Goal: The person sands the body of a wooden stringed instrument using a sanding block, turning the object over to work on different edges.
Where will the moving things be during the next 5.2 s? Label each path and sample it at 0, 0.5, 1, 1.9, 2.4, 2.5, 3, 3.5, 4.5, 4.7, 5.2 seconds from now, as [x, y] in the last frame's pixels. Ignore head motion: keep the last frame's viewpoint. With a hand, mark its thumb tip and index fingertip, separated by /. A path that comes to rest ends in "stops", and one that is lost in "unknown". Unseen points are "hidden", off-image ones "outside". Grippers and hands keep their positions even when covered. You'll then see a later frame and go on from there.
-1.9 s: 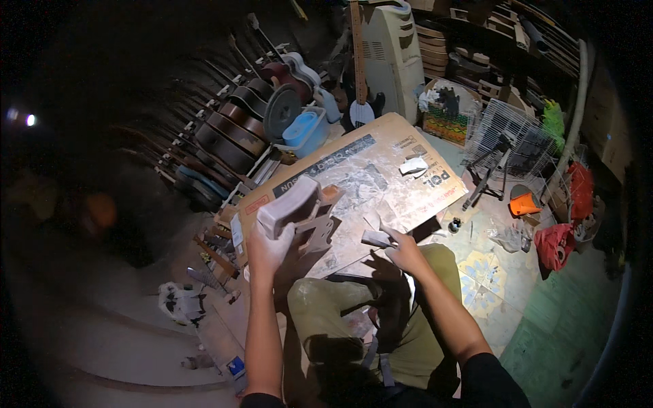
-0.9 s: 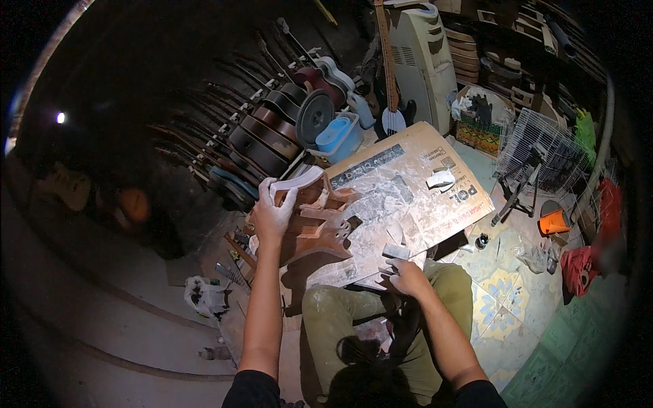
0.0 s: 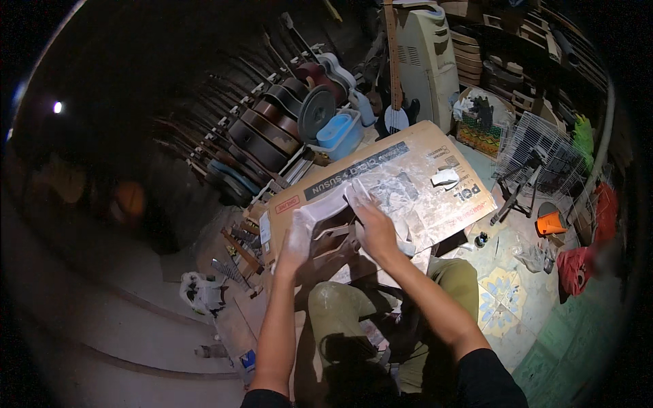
wooden guitar body: [326, 226] [323, 231] [329, 226] [323, 237] [303, 238] [303, 238] [306, 234] [328, 245] [338, 258] [327, 257] [311, 262]
folded sandpaper piece: [353, 194] [314, 230] [318, 233] [340, 221] [315, 237] [321, 224] [297, 243] [330, 247] [362, 222] [373, 219] [344, 227]
left hand: [296, 210]/[312, 208] [294, 229]/[316, 221] [297, 230]/[314, 224] [293, 243]/[315, 237] [267, 242]/[287, 228] [265, 241]/[283, 226] [264, 241]/[288, 229] [295, 255]/[315, 245] [313, 268]/[322, 258] [288, 268]/[308, 260] [261, 280]/[292, 264]
right hand: [364, 221]/[350, 195] [339, 257]/[319, 236] [336, 264]/[317, 239] [344, 255]/[334, 235] [322, 256]/[304, 236] [323, 246]/[310, 221] [318, 267]/[298, 248] [345, 274]/[323, 252] [373, 246]/[358, 215] [386, 237]/[374, 221] [355, 239]/[337, 218]

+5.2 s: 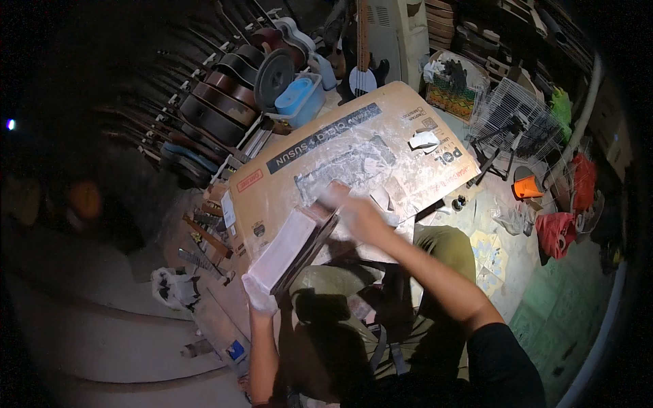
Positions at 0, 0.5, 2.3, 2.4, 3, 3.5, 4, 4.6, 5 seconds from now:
wooden guitar body: [294, 243] [288, 240] [278, 203] [278, 202] [281, 207] [282, 211] [291, 213] [293, 216] [298, 214]
folded sandpaper piece: [329, 197] [365, 179] [336, 212] [336, 211] hidden hidden hidden hidden hidden
left hand: [239, 273]/[271, 247] [231, 279]/[254, 256] [226, 180]/[206, 167] [226, 180]/[207, 167] [224, 176]/[220, 166] [233, 183]/[230, 175] [250, 186]/[244, 182] [250, 198]/[262, 189] [263, 203]/[271, 194]
right hand: [342, 209]/[319, 186] [369, 192]/[363, 183] [332, 222]/[342, 227] [333, 223]/[343, 227] [340, 229]/[349, 229] [339, 259]/[351, 247] [336, 272]/[345, 255] [348, 282]/[350, 262] [352, 282]/[357, 262]

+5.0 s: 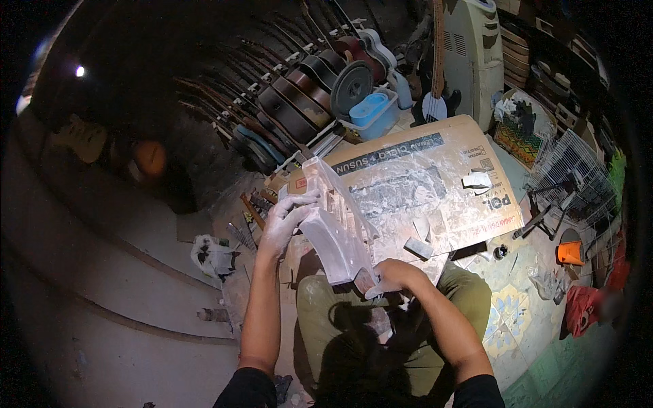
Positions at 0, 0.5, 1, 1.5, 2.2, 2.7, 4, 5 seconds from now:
wooden guitar body: [335, 224] [333, 222] [335, 219] [337, 204] [356, 205] [355, 204] [376, 206] [383, 207]
folded sandpaper piece: hidden hidden hidden hidden [421, 205] [342, 259] [384, 249] [375, 256]
left hand: [304, 208]/[313, 201] [327, 229]/[310, 198] [324, 233]/[309, 187] [317, 213]/[304, 182] [324, 216]/[321, 190] [313, 197]/[319, 188] [355, 201]/[336, 194] [362, 218]/[343, 202]
right hand: [367, 299]/[379, 283] [363, 298]/[374, 282] [356, 292]/[362, 279] [396, 233]/[403, 218] [412, 222]/[420, 209] [349, 255]/[344, 209] [394, 232]/[393, 193] [390, 234]/[385, 195]

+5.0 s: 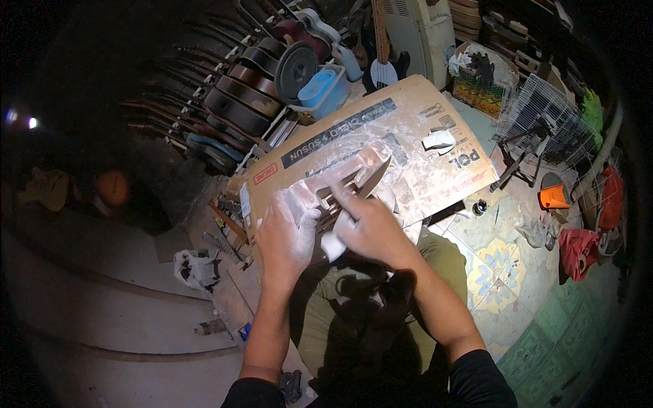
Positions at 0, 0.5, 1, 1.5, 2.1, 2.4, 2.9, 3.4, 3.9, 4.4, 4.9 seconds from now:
wooden guitar body: [332, 192] [334, 194] [334, 190] [334, 181] [338, 210] [322, 225] [333, 226] stops
folded sandpaper piece: [333, 246] [331, 260] [367, 215] [395, 179] [368, 178] [360, 193] [357, 206] [369, 214] [368, 205] [363, 194] [363, 211]
left hand: [311, 208]/[289, 196] [312, 212]/[290, 193] [319, 213]/[292, 187] [331, 191]/[307, 172] [354, 214]/[337, 197] [352, 215]/[336, 199] [348, 209]/[348, 199] [350, 210]/[345, 205] stops
right hand: [344, 220]/[329, 179] [345, 231]/[329, 181] [380, 197]/[384, 151] [404, 176]/[398, 165] [379, 186]/[376, 179] [356, 195]/[361, 192] [349, 199]/[358, 201] [355, 207]/[367, 212] [356, 207]/[367, 210] [351, 203]/[366, 207] [348, 207]/[361, 210]

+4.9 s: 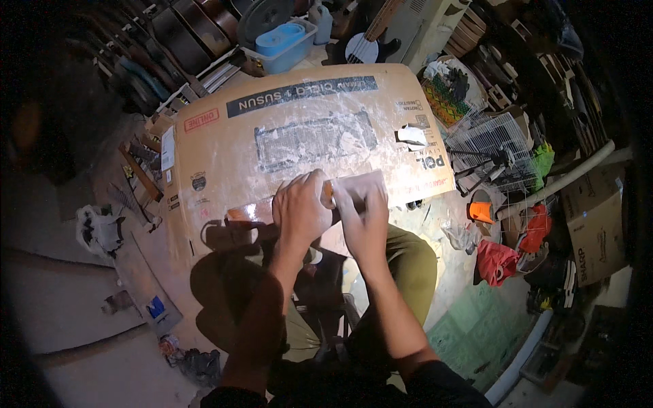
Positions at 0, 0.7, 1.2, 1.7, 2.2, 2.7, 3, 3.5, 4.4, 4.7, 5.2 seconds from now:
folded sandpaper piece: [353, 198] [345, 181] [347, 172] [347, 188] [351, 206] [350, 180] [350, 183] [351, 180] [357, 183] [354, 179] [352, 194]
right hand: [336, 190]/[349, 196] [335, 188]/[350, 188] [335, 181]/[348, 178] [335, 187]/[352, 191] [339, 199]/[354, 198] [334, 186]/[350, 189] [333, 185]/[352, 190] [334, 182]/[349, 186] [337, 185]/[353, 193] stops

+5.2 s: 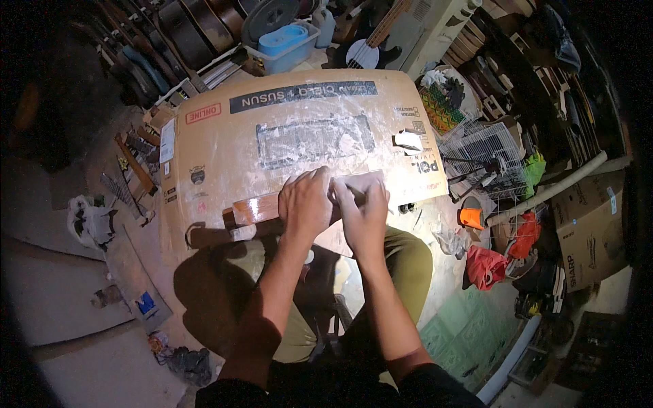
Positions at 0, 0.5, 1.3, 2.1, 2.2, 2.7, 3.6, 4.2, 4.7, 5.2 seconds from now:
wooden guitar body: [303, 203] [303, 201] [312, 199] [313, 200] [321, 201] [323, 188] [310, 214] [303, 225] [304, 219] [305, 211]
folded sandpaper piece: [353, 191] [352, 198] [358, 179] [353, 172] [374, 169] [371, 199] [370, 187] [365, 203] [368, 205] [343, 201]
left hand: [327, 184]/[323, 175] [326, 188]/[322, 182] [331, 192]/[324, 185] [341, 199]/[325, 186] [348, 204]/[326, 188] [308, 156]/[302, 175] [332, 187]/[325, 205] [335, 204]/[335, 195] [331, 189]/[334, 184] [319, 172]/[323, 172]
right hand: [338, 185]/[352, 190] [333, 187]/[345, 192] [345, 179]/[358, 193] [346, 171]/[358, 180] [367, 167]/[377, 172] [376, 198]/[380, 197] [366, 220]/[362, 195] [379, 228]/[365, 206] [361, 237]/[360, 205] [346, 232]/[344, 203]

